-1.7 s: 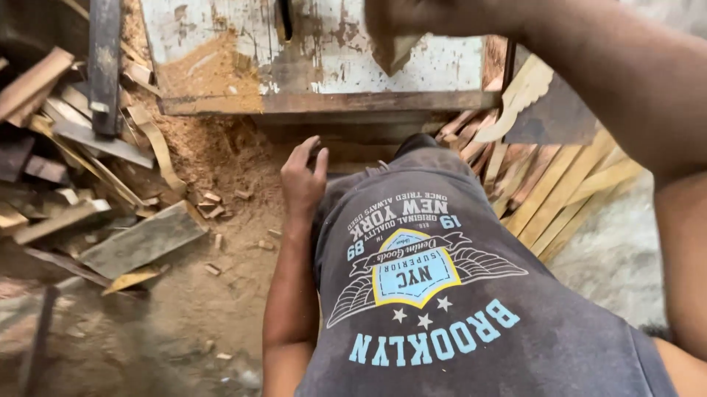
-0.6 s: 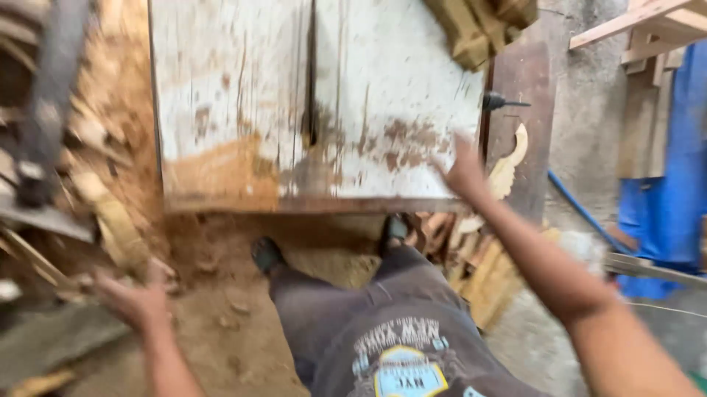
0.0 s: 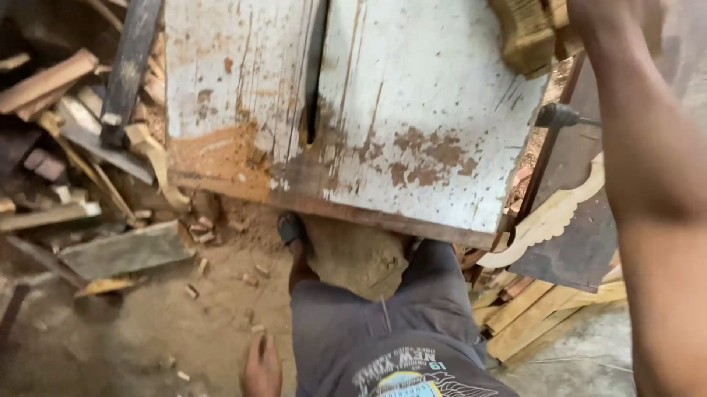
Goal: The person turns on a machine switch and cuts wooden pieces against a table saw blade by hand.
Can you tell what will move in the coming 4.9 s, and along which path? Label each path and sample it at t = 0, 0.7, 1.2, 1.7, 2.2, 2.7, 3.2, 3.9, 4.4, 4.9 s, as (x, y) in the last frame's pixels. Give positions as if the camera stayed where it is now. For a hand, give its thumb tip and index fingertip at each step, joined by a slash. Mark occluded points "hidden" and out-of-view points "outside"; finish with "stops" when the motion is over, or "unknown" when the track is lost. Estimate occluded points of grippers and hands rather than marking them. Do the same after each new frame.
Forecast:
curved wooden furniture leg: (566, 24) (415, 196) (419, 183) (420, 179) (420, 179) (422, 178) (421, 176) (423, 173) (424, 171) (437, 164)
left hand: (272, 342)/(260, 336) (384, 194)/(395, 169) (388, 183)/(399, 164) (389, 181)/(398, 160) (386, 178)/(399, 158) (388, 177)/(402, 157) (385, 178)/(403, 156) (396, 178)/(404, 154) (393, 174)/(406, 150) unknown
right hand: outside (485, 209)/(489, 189) (478, 201)/(490, 177) (485, 199)/(493, 173) (483, 196)/(493, 174) (481, 194)/(492, 170) (481, 191)/(493, 170) (485, 193)/(496, 169) (484, 189)/(497, 165) (500, 184)/(512, 169)

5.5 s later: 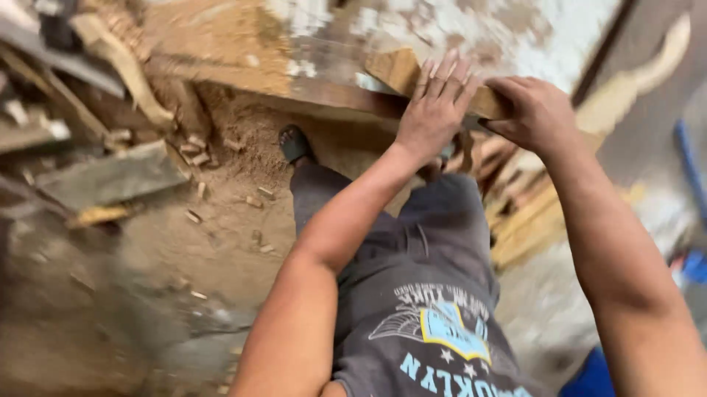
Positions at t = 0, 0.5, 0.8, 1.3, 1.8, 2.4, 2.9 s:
curved wooden furniture leg: (447, 88) (448, 44) (453, 31) stops
left hand: (459, 100)/(478, 62) (422, 40)/(422, 13) (421, 29)/(424, 4) (421, 26)/outside (422, 21)/outside (424, 23)/outside (425, 24)/outside
right hand: (490, 121)/(494, 82) (528, 78)/(562, 40) (537, 69)/(569, 26) (542, 67)/(575, 24) (544, 66)/(576, 24) (547, 67)/(581, 22) (545, 73)/(575, 25)

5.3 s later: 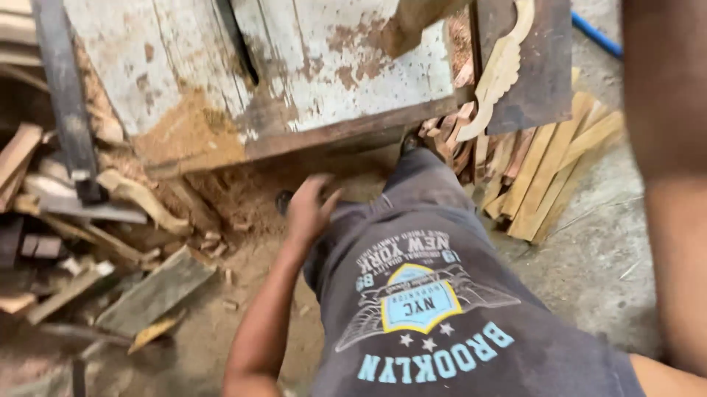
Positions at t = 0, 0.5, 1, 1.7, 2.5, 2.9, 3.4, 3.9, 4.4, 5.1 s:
curved wooden furniture leg: hidden hidden hidden (368, 87) (357, 49) (356, 48) (353, 47) (355, 36) (340, 181) (110, 171)
left hand: (340, 189)/(329, 176) (273, 222)/(266, 220) (321, 194)/(306, 183) (371, 79)/(368, 63) (350, 42)/(349, 27) (349, 43)/(347, 27) (347, 39)/(345, 22) (345, 29)/(344, 12) (337, 178)/(328, 162) (254, 218)/(217, 229)

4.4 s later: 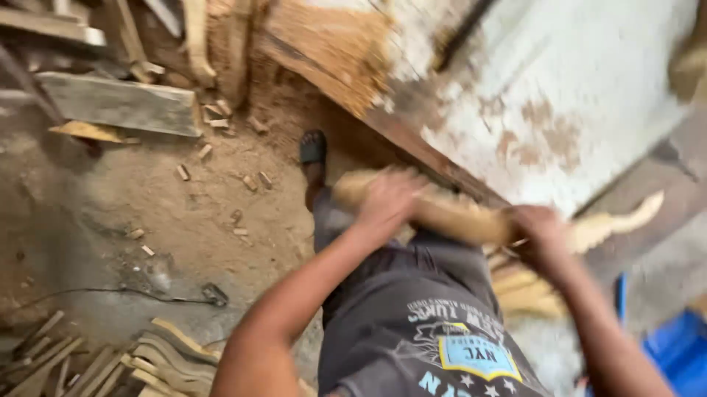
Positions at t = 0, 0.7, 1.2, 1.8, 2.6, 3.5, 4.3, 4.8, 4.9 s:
curved wooden furniture leg: (431, 210) outside (294, 38) stops
curved wooden furniture leg: (690, 64) (690, 64) (695, 37) (534, 161) (541, 161) (536, 154) (543, 151) (548, 150) (550, 149)
left hand: (417, 195)/(424, 178) (304, 149)/(263, 126) (398, 202)/(395, 185) (501, 150)/(531, 128) (516, 155)/(526, 141) (517, 145)/(531, 124) (519, 153)/(538, 119) (522, 159)/(541, 119) (529, 161)/(542, 119)
right hand: (521, 228)/(513, 210) (640, 86)/(706, 60) (655, 98)/(688, 82) (557, 200)/(576, 174) (574, 193)/(587, 176) (563, 190)/(585, 166) (565, 185)/(586, 164) (572, 185)/(589, 161) (574, 186)/(589, 161)

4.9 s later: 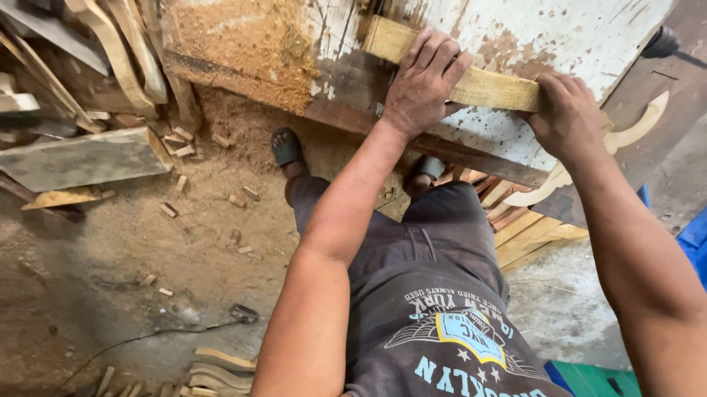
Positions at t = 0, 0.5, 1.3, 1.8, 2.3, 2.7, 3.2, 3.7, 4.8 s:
curved wooden furniture leg: (484, 87) (487, 86) (490, 79) (496, 79) (489, 91) (490, 86) (493, 82) (500, 82) (502, 71)
left hand: (471, 103)/(470, 53) (475, 108)/(474, 47) (461, 77)/(475, 40) (460, 75)/(482, 38) (476, 97)/(475, 54) (464, 87)/(476, 50) (460, 79)/(477, 45) (459, 75)/(481, 45) (455, 57)/(486, 30)
right hand: (531, 115)/(541, 82) (530, 115)/(544, 80) (536, 109)/(549, 75) (538, 108)/(552, 73) (525, 116)/(547, 85) (535, 113)/(550, 84) (538, 110)/(551, 79) (532, 110)/(551, 80) (546, 102)/(558, 67)

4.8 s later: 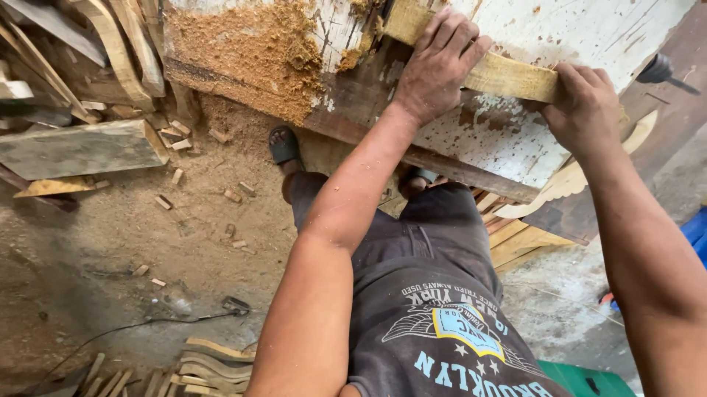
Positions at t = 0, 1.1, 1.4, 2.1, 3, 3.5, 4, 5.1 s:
curved wooden furniture leg: (503, 75) (497, 76) (502, 64) (507, 51) (503, 59) (505, 55) (535, 43) (493, 78)
left hand: (455, 59)/(488, 34) (466, 61)/(490, 28) (467, 47)/(493, 15) (471, 28)/outside (465, 40)/(493, 11) (465, 31)/outside unknown
right hand: (546, 108)/(560, 72) (520, 127)/(539, 92) (520, 116)/(542, 83) (528, 105)/(549, 71) (527, 111)/(544, 77) (527, 105)/(547, 74) (561, 96)/(593, 57) (563, 134)/(586, 105)

